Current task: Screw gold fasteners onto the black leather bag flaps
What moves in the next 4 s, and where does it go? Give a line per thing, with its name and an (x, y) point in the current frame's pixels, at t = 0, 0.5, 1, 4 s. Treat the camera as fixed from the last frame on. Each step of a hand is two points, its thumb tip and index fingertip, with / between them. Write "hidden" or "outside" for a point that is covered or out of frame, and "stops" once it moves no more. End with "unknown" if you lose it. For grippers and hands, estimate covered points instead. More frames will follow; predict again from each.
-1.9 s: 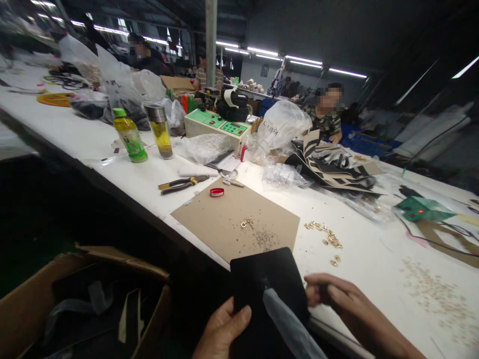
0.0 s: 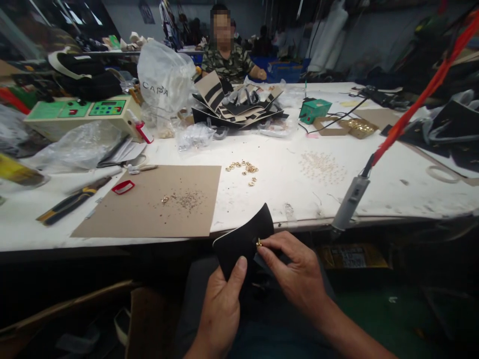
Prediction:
black leather bag flap with striped beige back: (243, 247) (250, 251) (262, 264) (270, 252)
left hand: (244, 259)/(247, 243) (257, 266)/(253, 253) (258, 306)/(257, 255) (255, 219)/(258, 211)
right hand: (262, 248)/(258, 250) (268, 248)/(265, 247) (272, 293)/(272, 246) (261, 210)/(263, 210)

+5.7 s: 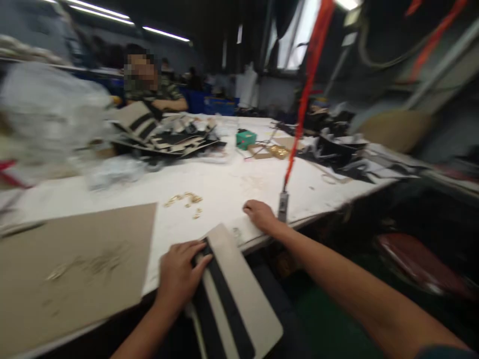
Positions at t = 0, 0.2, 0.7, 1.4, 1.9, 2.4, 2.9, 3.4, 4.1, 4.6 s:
black leather bag flap with striped beige back: (234, 294) (226, 311) (223, 320) (228, 315) (226, 316) (221, 316) (224, 316) (227, 317) (220, 277) (229, 309)
gray electric screwdriver: (283, 207) (283, 207) (283, 207) (283, 207) (283, 207) (283, 207) (283, 207) (283, 207) (275, 213) (267, 206)
small flat-head metal screw: hidden hidden (198, 260) (200, 256) (199, 258) (198, 260) (201, 259) (199, 258) (202, 250) (203, 255)
left hand: (207, 254)/(206, 247) (204, 262)/(201, 251) (206, 263)/(202, 253) (206, 263)/(202, 253) (206, 263)/(202, 252) (206, 264)/(201, 253) (206, 264)/(202, 253) (206, 261)/(203, 252) (205, 254)/(202, 245) (207, 261)/(206, 250)

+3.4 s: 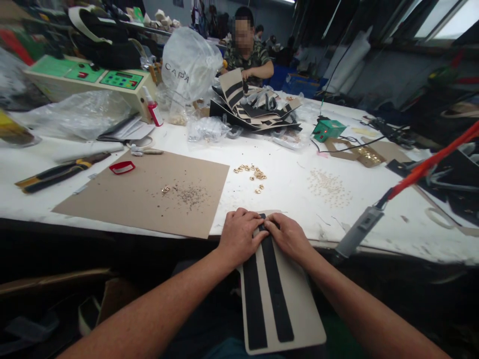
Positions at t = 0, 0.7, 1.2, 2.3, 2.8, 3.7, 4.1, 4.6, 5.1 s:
black leather bag flap with striped beige back: (278, 289) (276, 252) (280, 283) (276, 283) (276, 283) (273, 282) (277, 288) (280, 284) (276, 287)
gray electric screwdriver: (358, 232) (356, 225) (387, 215) (312, 195) (314, 195) (303, 197) (296, 190) (359, 243) (366, 234)
right hand: (268, 221)/(267, 227) (356, 225)/(368, 221) (352, 207)/(351, 216) (279, 194)/(283, 203) (278, 195)/(282, 204) (270, 202)/(277, 207) (272, 193)/(276, 201) (344, 241)/(347, 236) (302, 297)/(287, 284)

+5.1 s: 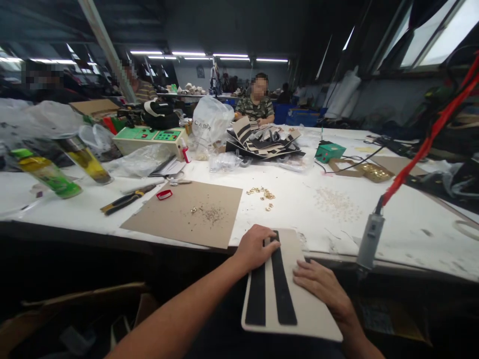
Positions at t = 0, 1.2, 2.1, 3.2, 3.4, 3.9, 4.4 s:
black leather bag flap with striped beige back: (286, 285) (253, 262) (240, 274) (279, 265) (279, 272) (300, 296) (311, 325)
gold fastener: (195, 210) (195, 210) (229, 209) (287, 261) (282, 260) (292, 288) (299, 307)
left hand: (279, 243)/(279, 237) (242, 248)/(252, 251) (227, 258)/(237, 258) (284, 282)/(281, 261) (293, 301)/(281, 262) (283, 311)/(276, 283) (290, 314)/(297, 303)
right hand: (309, 293)/(296, 282) (241, 207)/(241, 207) (224, 212)/(224, 214) (293, 265)/(288, 262) (287, 296)/(285, 259) (308, 308)/(297, 287) (316, 326)/(302, 301)

